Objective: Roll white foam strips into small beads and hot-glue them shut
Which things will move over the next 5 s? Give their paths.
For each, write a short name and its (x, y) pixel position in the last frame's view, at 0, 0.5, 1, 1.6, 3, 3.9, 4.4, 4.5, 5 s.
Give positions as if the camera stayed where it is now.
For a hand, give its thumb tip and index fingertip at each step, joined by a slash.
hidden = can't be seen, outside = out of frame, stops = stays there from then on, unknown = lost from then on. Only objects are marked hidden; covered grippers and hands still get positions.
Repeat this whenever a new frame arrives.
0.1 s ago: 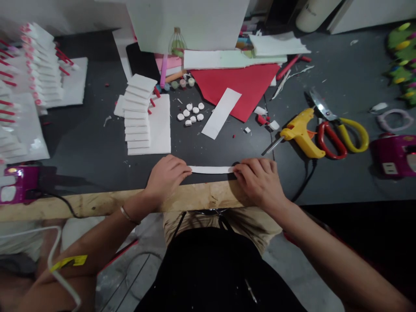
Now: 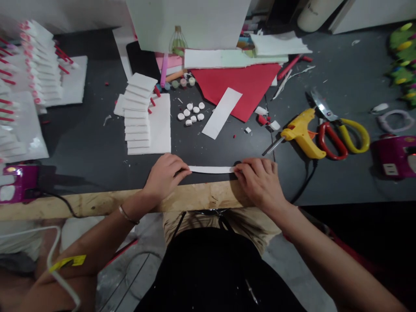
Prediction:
left hand: (191, 170)/(188, 172) (189, 168)/(185, 173) (189, 167)/(189, 169) (201, 177)/(203, 176) (206, 181)/(209, 171) (220, 193)/(222, 173) (193, 170)/(195, 167) (191, 168)/(191, 168) (185, 166)/(183, 169)
right hand: (237, 171)/(235, 170) (238, 169)/(240, 171) (239, 167)/(243, 171) (237, 174)/(230, 174) (230, 180)/(222, 169) (241, 180)/(233, 168) (234, 183)/(225, 171) stops

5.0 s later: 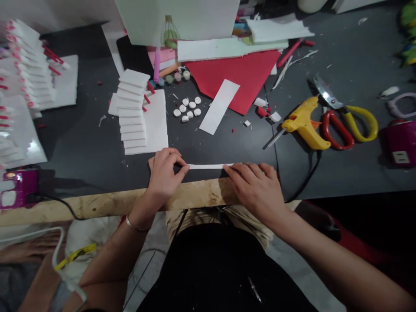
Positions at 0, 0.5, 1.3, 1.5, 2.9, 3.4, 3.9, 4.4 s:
narrow white strip: (212, 166) (212, 166) (213, 165) (212, 166) (220, 118) (215, 117) (222, 107) (226, 109)
left hand: (184, 164)/(181, 167) (230, 199)/(225, 171) (221, 192)/(221, 168) (207, 185)/(209, 167) (203, 137)/(201, 131) (200, 130)/(194, 133) (200, 131)/(196, 132) (201, 138)/(201, 132)
right hand: (234, 179)/(225, 167) (233, 179)/(226, 170) (218, 200)/(223, 168) (224, 189)/(223, 169) (204, 117)/(214, 139) (198, 133)/(198, 130) (198, 131)/(201, 131) (202, 125)/(207, 129)

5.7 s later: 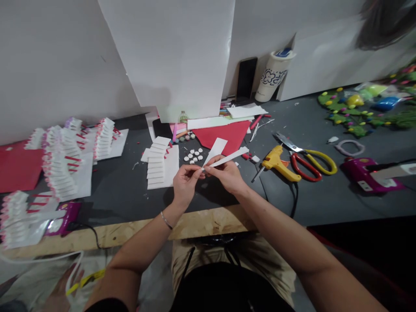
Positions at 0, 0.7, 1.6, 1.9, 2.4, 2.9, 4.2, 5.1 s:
narrow white strip: (226, 159) (224, 159) (222, 162) (221, 162) (220, 162) (208, 187) (201, 195) (202, 195)
left hand: (203, 170)/(198, 170) (203, 169)/(205, 170) (203, 173)/(205, 172) (208, 177)/(204, 165) (204, 175)/(205, 165) (197, 193)/(199, 191) (192, 197)/(193, 200) (196, 195)/(198, 196)
right hand: (204, 168)/(208, 166) (205, 167)/(208, 166) (204, 172)/(205, 170) (204, 171)/(205, 171) (206, 171)/(207, 168) (217, 189)/(214, 186) (209, 192)/(211, 194) (209, 191)/(212, 193)

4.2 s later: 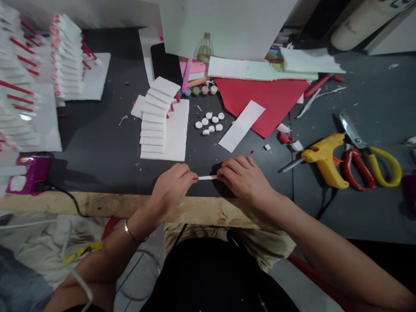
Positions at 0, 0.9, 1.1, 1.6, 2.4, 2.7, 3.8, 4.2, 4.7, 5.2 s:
narrow white strip: (207, 178) (208, 177) (212, 177) (221, 176) (223, 174) (225, 174) (251, 130) (253, 130) (255, 132) (255, 134)
left hand: (196, 179)/(196, 181) (201, 177)/(204, 178) (213, 179)/(213, 178) (216, 176)/(212, 179) (214, 175)/(211, 178) (215, 175)/(216, 176) (245, 132)/(240, 147) (249, 139)/(239, 144) (248, 140)/(242, 145) (248, 139)/(244, 145)
right hand: (219, 176)/(219, 177) (218, 173)/(221, 177) (218, 173)/(221, 176) (230, 176)/(231, 174) (234, 171)/(234, 174) (232, 170)/(238, 172) (260, 124)/(255, 130) (254, 132)/(247, 139) (265, 127)/(254, 131) (275, 125)/(263, 137)

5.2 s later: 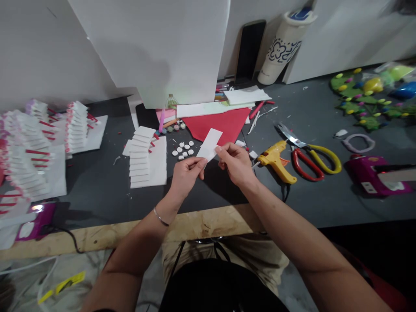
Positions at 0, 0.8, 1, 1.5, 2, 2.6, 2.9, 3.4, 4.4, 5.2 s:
narrow white strip: (211, 156) (210, 157) (211, 154) (207, 157) (215, 147) (220, 144) (228, 141) (201, 158) (200, 155) (197, 161)
left hand: (208, 160)/(208, 164) (204, 162)/(207, 157) (202, 160)/(205, 156) (203, 156)/(206, 155) (206, 159)/(206, 168) (207, 159)/(208, 168) (208, 169)/(209, 174) (204, 156)/(204, 156) (196, 152)/(196, 150) (191, 155)/(188, 154)
right hand: (216, 149)/(218, 156) (215, 153)/(214, 151) (212, 155)/(208, 149) (214, 150)/(217, 156) (222, 143)/(224, 149) (208, 156)/(207, 160) (218, 146)/(215, 152) (203, 166)/(204, 172) (203, 163)/(205, 163) (205, 162)/(205, 167)

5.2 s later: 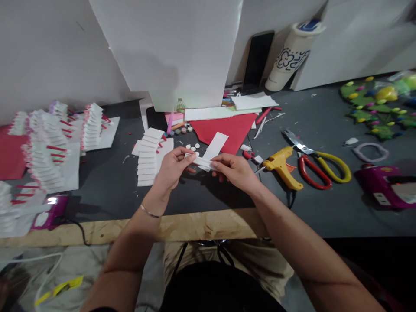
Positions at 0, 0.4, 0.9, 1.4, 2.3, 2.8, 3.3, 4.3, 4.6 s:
narrow white strip: (203, 162) (205, 168) (206, 176) (205, 176) (206, 177) (207, 177) (205, 178) (211, 179) (211, 178)
left hand: (197, 156)/(194, 155) (201, 166)/(203, 167) (196, 174)/(198, 176) (192, 173)/(195, 175) (190, 179)/(192, 180) (191, 175)/(191, 177) (191, 177)/(198, 176) (200, 188)/(211, 178) (201, 188)/(211, 179)
right hand: (211, 163)/(211, 168) (210, 168)/(210, 172) (218, 173)/(217, 176) (221, 175)/(218, 176) (223, 179)/(220, 180) (224, 175)/(224, 178) (224, 178)/(217, 179) (228, 188)/(217, 182) (234, 191)/(221, 181)

